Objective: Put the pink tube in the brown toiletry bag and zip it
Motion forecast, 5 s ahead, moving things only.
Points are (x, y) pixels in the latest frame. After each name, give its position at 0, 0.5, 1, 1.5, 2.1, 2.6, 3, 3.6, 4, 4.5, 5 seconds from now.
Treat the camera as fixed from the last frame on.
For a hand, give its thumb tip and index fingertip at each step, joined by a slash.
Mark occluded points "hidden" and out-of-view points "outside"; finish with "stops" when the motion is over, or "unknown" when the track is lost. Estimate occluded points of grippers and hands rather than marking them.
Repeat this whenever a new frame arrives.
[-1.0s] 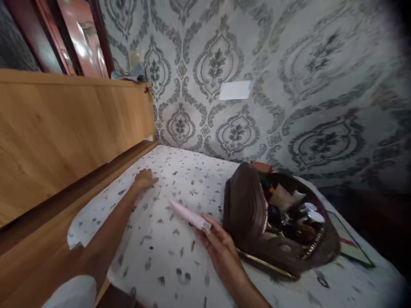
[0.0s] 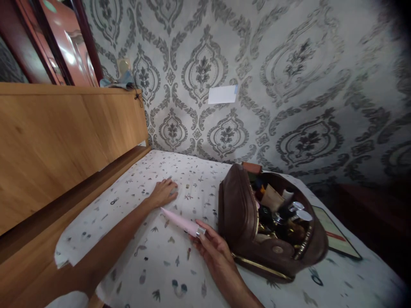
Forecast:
pink tube with silver cap: (184, 223) (182, 223) (184, 223) (183, 224) (182, 226) (181, 230) (180, 234) (180, 234) (180, 237) (179, 240) (176, 242)
left hand: (176, 193)/(178, 188) (175, 194)/(178, 187) (153, 179)/(151, 175) (155, 175)/(152, 172) (172, 192)/(179, 187) (172, 195)/(176, 189) (155, 184)/(154, 179) (132, 204)/(135, 194) (128, 207)/(130, 196) (123, 225)/(115, 222) (135, 213)/(133, 207)
right hand: (201, 231)/(197, 220) (201, 232)/(196, 221) (202, 231)/(197, 220) (202, 231)/(196, 220) (201, 232)/(196, 221) (204, 233)/(196, 224) (203, 234)/(195, 225) (203, 233)/(195, 225) (204, 235)/(195, 227) (203, 238)/(194, 229) (203, 238)/(193, 229)

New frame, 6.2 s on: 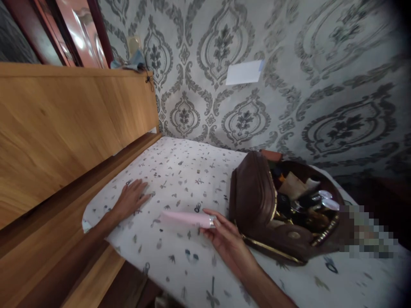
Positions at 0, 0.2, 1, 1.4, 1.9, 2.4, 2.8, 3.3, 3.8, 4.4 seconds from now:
pink tube with silver cap: (188, 220) (187, 212) (232, 233) (296, 241) outside (390, 192) (324, 173) (301, 172) (348, 165) outside
left hand: (149, 195)/(148, 185) (157, 191)/(165, 194) (206, 206)/(207, 210) (248, 212)/(244, 209) (275, 232)/(268, 221) (233, 205)/(224, 201) (228, 205)/(220, 202) (229, 211)/(224, 210) (290, 172)/(288, 174) (269, 180)/(267, 176)
right hand: (214, 218)/(204, 211) (212, 218)/(205, 207) (283, 259)/(266, 232) outside/(381, 241) unknown

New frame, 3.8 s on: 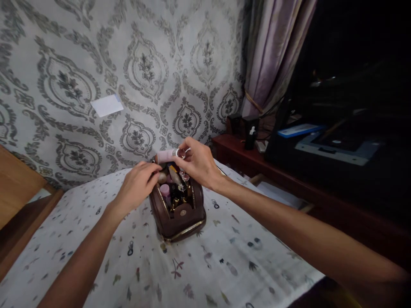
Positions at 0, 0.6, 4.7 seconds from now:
pink tube with silver cap: (169, 156) (181, 144) (179, 163)
left hand: (158, 172)/(162, 172) (164, 178)/(163, 176) (157, 162)/(163, 163)
right hand: (176, 156)/(181, 153) (187, 144)/(203, 143) (189, 169)/(197, 165)

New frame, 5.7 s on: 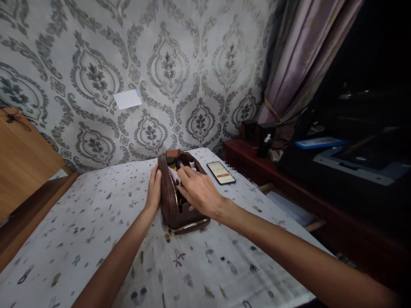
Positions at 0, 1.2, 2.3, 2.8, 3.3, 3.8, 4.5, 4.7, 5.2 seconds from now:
left hand: (159, 169)/(161, 162) (160, 170)/(161, 163) (168, 152)/(165, 153) (166, 152)/(165, 150) (167, 153)/(167, 151) (169, 148)/(167, 146) (172, 152)/(174, 147) (172, 155)/(176, 149) (173, 162)/(178, 154)
right hand: (180, 184)/(177, 178) (203, 157)/(199, 155) unknown

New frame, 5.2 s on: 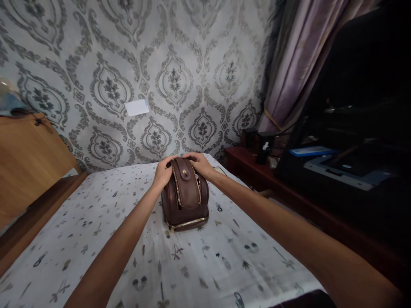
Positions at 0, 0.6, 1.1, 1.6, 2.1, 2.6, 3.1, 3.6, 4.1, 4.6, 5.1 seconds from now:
left hand: (176, 164)/(180, 157) (169, 184)/(170, 180) (182, 198)/(181, 203) (183, 206)/(181, 212) (180, 206)/(180, 211) (176, 202)/(174, 204) (172, 175)/(167, 166) (164, 156)/(165, 166) (172, 156)/(167, 160) (173, 161)/(168, 159) (170, 156)/(166, 158)
right hand: (183, 162)/(182, 159) (202, 179)/(199, 175) (196, 193)/(200, 201) (196, 202)/(201, 208) (195, 202)/(198, 206) (200, 199)/(200, 194) (192, 170)/(190, 164) (186, 153)/(184, 158) (180, 187)/(187, 167) (178, 205)/(185, 182) (178, 205)/(184, 183)

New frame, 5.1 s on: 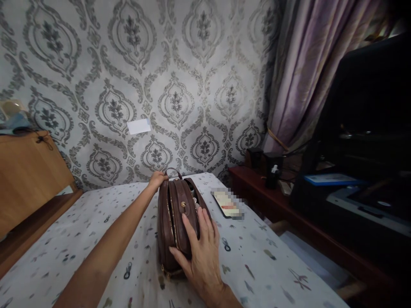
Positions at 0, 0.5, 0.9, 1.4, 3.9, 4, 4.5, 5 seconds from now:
left hand: (170, 177)/(165, 179) (167, 175)/(165, 178) (168, 175)/(166, 175) (182, 177)/(179, 176) (172, 173)/(169, 178) (171, 173)/(168, 178) (180, 175)/(180, 176) (182, 176)/(177, 178)

